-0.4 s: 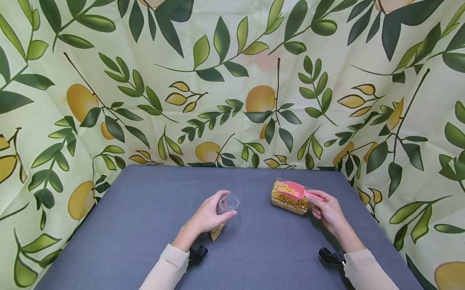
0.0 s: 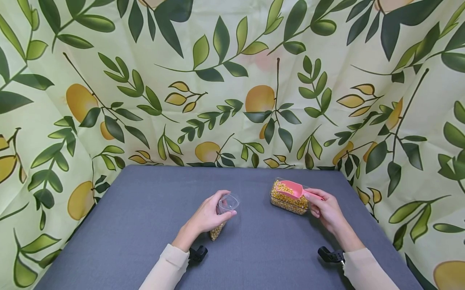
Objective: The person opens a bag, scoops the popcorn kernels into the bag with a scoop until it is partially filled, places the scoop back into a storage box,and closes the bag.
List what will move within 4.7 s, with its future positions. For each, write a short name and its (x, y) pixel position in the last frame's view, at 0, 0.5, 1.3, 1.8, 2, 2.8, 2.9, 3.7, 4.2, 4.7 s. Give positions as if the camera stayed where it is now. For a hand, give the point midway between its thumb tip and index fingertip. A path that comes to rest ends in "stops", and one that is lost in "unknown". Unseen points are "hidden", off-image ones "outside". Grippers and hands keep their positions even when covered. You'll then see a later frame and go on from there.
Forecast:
pink plastic scoop: (296, 190) (292, 191) (282, 192) (277, 195) (275, 195) (266, 196) (265, 196) (257, 197) (253, 196) (250, 198)
right hand: (309, 195) (305, 194) (296, 196) (291, 198) (288, 199) (280, 199) (279, 199) (270, 199) (265, 198) (261, 200)

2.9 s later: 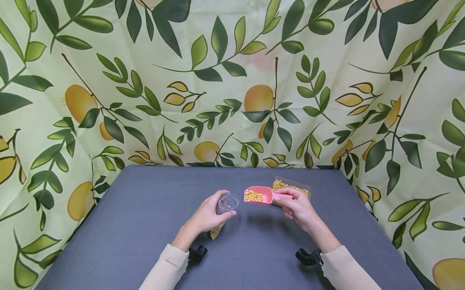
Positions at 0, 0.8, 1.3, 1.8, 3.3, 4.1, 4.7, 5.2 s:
pink plastic scoop: (264, 196) (256, 196) (252, 195) (249, 197) (244, 200) stops
right hand: (278, 198) (269, 198) (264, 197) (260, 199) (254, 201) stops

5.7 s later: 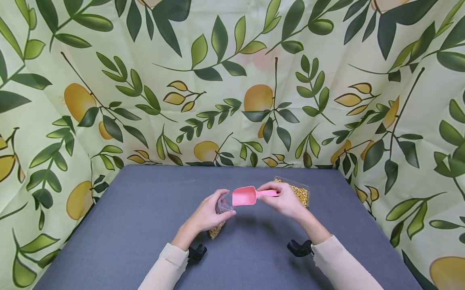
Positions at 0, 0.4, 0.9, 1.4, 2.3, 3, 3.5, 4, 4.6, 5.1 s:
pink plastic scoop: (250, 195) (256, 194) (265, 191) (273, 190) (288, 189) (297, 190) (304, 191) (307, 193) stops
right hand: (260, 197) (268, 196) (276, 193) (285, 192) (301, 192) (310, 192) (316, 193) stops

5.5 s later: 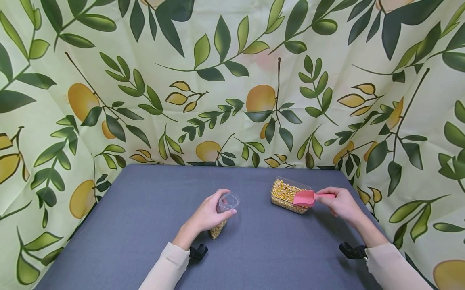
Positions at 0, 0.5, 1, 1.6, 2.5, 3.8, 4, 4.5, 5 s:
pink plastic scoop: (309, 198) (306, 199) (303, 198) (299, 198) (296, 198) (297, 196) (297, 195) stops
right hand: (319, 199) (316, 199) (312, 200) (308, 200) (305, 200) (309, 199) stops

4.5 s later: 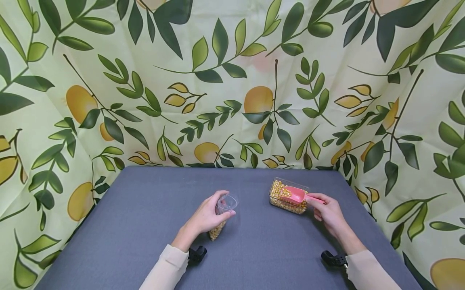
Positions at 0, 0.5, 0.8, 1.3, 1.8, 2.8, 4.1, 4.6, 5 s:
pink plastic scoop: (299, 195) (298, 193) (295, 192) (293, 191) (289, 191) (280, 190) (264, 190) (259, 191) (255, 194)
right hand: (310, 199) (310, 198) (309, 197) (307, 196) (304, 195) (294, 194) (278, 193) (272, 195) (268, 197)

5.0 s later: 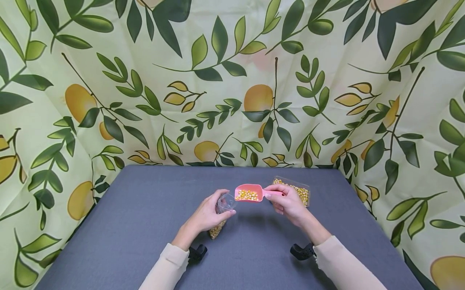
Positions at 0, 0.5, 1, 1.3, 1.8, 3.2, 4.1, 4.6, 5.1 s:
pink plastic scoop: (255, 193) (251, 196) (248, 197) (246, 197) (244, 198) (242, 197) (246, 196) (252, 195) (259, 193)
right hand: (268, 196) (263, 198) (259, 198) (258, 198) (255, 198) (251, 197) (256, 196) (263, 195) (270, 194)

